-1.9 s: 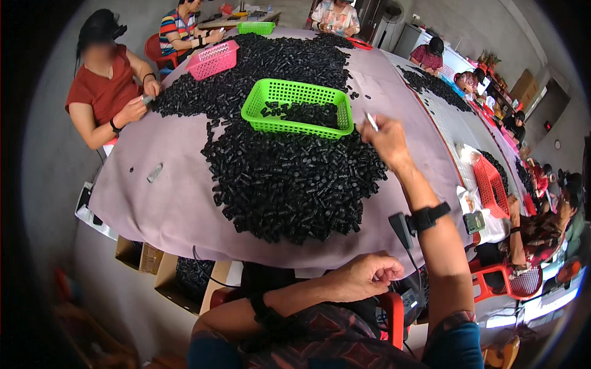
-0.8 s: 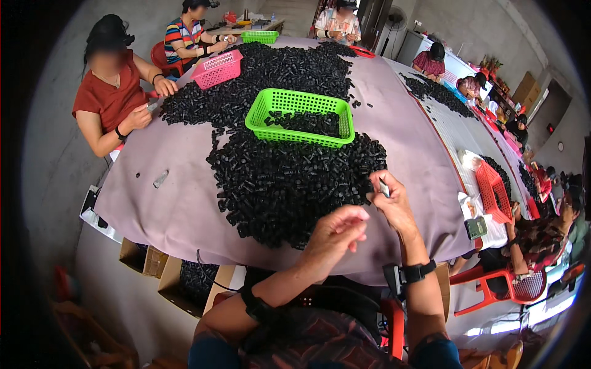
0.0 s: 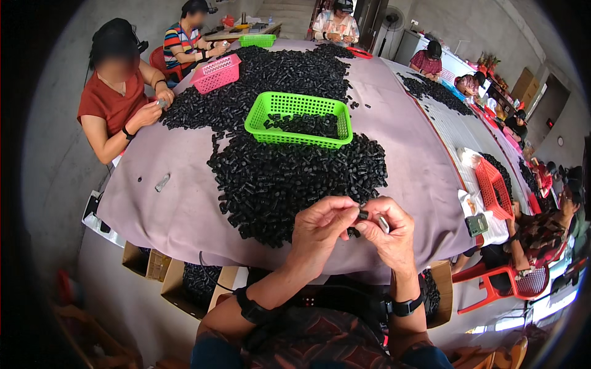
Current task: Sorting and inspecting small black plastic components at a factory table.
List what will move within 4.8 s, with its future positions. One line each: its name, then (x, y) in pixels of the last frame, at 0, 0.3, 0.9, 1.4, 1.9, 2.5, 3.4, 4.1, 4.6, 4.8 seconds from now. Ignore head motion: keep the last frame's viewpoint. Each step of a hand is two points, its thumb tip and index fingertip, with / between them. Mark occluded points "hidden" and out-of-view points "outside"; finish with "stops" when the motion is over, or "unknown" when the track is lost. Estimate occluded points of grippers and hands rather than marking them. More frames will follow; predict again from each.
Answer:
small blade with white wrapped handle: (383, 224) (402, 229) (407, 228) (415, 224) (407, 222) (408, 226) (412, 199) (383, 155) (379, 191) (379, 191)
small black plastic component: (362, 215) (375, 220) (377, 224) (378, 226) (376, 225) (376, 225) (385, 205) hidden hidden hidden
left hand: (351, 212)/(355, 205) (359, 220)/(366, 213) (364, 230)/(367, 221) (363, 226)/(369, 223) (367, 227)/(373, 221) (364, 226)/(374, 220) (373, 233)/(377, 236) (401, 280)/(401, 275) (399, 275)/(396, 273) (397, 274)/(395, 272)
right hand: (359, 225)/(365, 210) (373, 225)/(378, 212) (373, 231)/(376, 215) (392, 221)/(380, 216) (382, 218)/(376, 217) (375, 229)/(378, 214) (392, 200)/(390, 200) (375, 162)/(377, 165) (378, 198)/(380, 193) (379, 199)/(380, 194)

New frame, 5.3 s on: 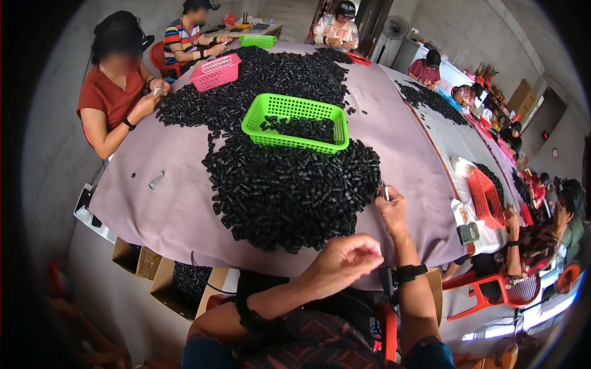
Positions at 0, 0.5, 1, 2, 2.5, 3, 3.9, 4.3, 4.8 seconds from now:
small blade with white wrapped handle: (386, 192) (387, 232) (403, 235) (405, 229) (404, 230) (400, 233) (400, 231) (379, 234) (373, 236)
small black plastic component: (378, 192) (365, 218) (369, 230) (369, 231) (367, 228) (368, 228) (366, 230) (360, 221) (359, 220)
left hand: (380, 261)/(381, 257) (355, 225)/(362, 215) (357, 233)/(370, 229) (356, 229)/(366, 227) (357, 236)/(365, 228) (355, 231)/(368, 231) (356, 231)/(369, 234) (348, 223)/(360, 222) (345, 220)/(356, 224)
right hand: (378, 199)/(377, 194) (362, 228)/(365, 214) (369, 235)/(371, 223) (378, 226)/(372, 221) (376, 227)/(373, 221) (372, 229)/(367, 221) (372, 228)/(370, 219) (376, 240)/(375, 231) (363, 240)/(369, 232)

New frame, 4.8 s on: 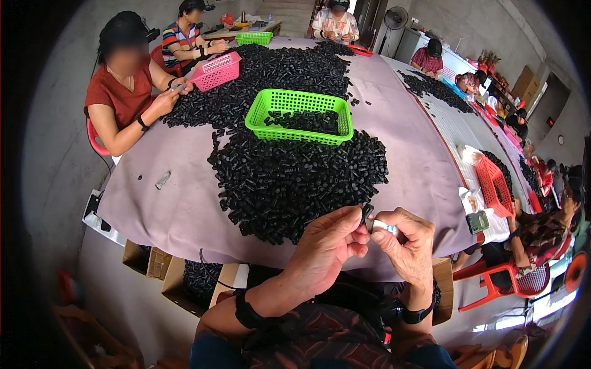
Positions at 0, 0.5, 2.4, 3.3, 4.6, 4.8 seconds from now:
small blade with white wrapped handle: (381, 227) (382, 224) (424, 208) (404, 197) (379, 188) (399, 182)
small black plastic component: (367, 211) (365, 212) (373, 220) (385, 210) hidden hidden
left hand: (352, 211)/(364, 215) (353, 211)/(364, 220) (361, 217)/(374, 226) (377, 233)/(388, 244) (390, 254)/(397, 257) (376, 238)/(382, 236)
right hand: (372, 231)/(378, 223) (373, 228)/(379, 223) (427, 206)/(423, 207) (388, 203)/(393, 206) (381, 193)/(380, 186) (388, 192)/(384, 186)

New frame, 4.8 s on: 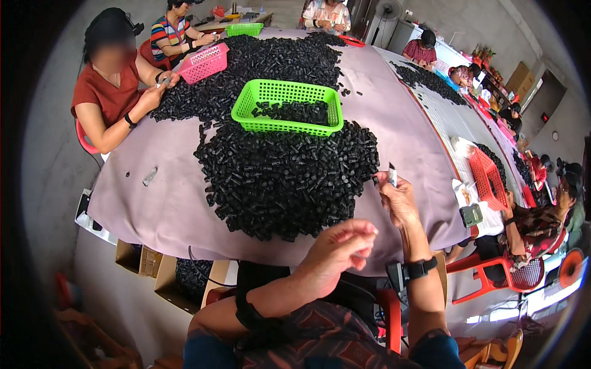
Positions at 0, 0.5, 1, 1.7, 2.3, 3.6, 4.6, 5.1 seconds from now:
small blade with white wrapped handle: (392, 175) (390, 210) (392, 219) (397, 221) (398, 212) (400, 215) (371, 221) (371, 221)
small black plastic component: (376, 180) (361, 207) (366, 216) (365, 221) (368, 218) (367, 219) (351, 206) (352, 210)
left hand: (369, 236)/(376, 234) (347, 207)/(356, 202) (353, 211)/(358, 207) (352, 214)/(362, 213) (364, 227)/(367, 209) (357, 221)/(372, 215) (339, 206)/(350, 198) (340, 209)/(350, 201)
right hand: (381, 186)/(378, 179) (360, 218)/(359, 199) (356, 226)/(360, 209) (370, 222)/(363, 212) (372, 208)/(372, 215) (371, 214)/(370, 211) (360, 227)/(367, 215) (361, 225)/(367, 217)

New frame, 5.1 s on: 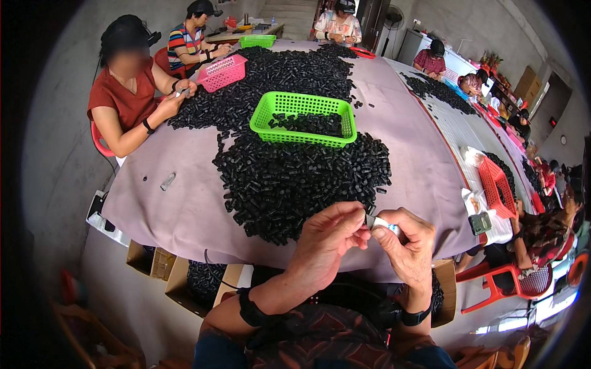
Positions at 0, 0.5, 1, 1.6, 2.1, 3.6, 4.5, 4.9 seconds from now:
small blade with white wrapped handle: (382, 225) (389, 224) (383, 227) (422, 205) (396, 222) (397, 162) (389, 197) (405, 199)
small black plastic component: (365, 215) (367, 212) (365, 215) (371, 215) (377, 218) hidden hidden hidden
left hand: (355, 214)/(363, 207) (354, 214)/(364, 207) (354, 214)/(363, 207) (357, 215)/(368, 209) (363, 220)/(373, 217) (381, 238)/(385, 236) (356, 225)/(358, 218) (348, 218)/(351, 213)
right hand: (373, 229)/(378, 222) (381, 227)/(386, 219) (374, 232)/(379, 222) (418, 210)/(412, 206) (372, 224)/(377, 214) (390, 169)/(391, 169) (381, 205)/(380, 205) (394, 202)/(392, 203)

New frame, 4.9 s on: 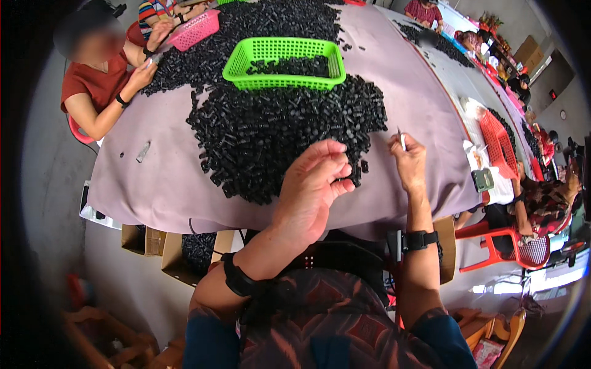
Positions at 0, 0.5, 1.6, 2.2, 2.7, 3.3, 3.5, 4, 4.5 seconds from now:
small blade with white wrapped handle: (402, 139) (409, 171) (373, 161) (401, 175) (407, 181) (410, 181) (416, 178) (416, 175) (407, 180)
small black plastic component: (365, 167) (365, 167) (368, 164) (371, 163) (381, 177) (380, 182) (383, 184) (386, 174) (377, 172)
left hand: (338, 155)/(341, 150) (341, 157)/(343, 152) (330, 155)/(334, 146) (357, 173)/(365, 160) (361, 176)/(377, 173) (358, 176)/(375, 177) (359, 178)/(377, 179) (364, 180)/(374, 170) (356, 176)/(372, 172)
right hand: (390, 142)/(388, 144) (393, 173)/(393, 177) (374, 170)/(374, 164) (368, 177)/(368, 154) (364, 188)/(369, 165) (377, 181)/(371, 163) (377, 183)/(372, 168) (385, 167)/(379, 170) (373, 176)/(372, 164)

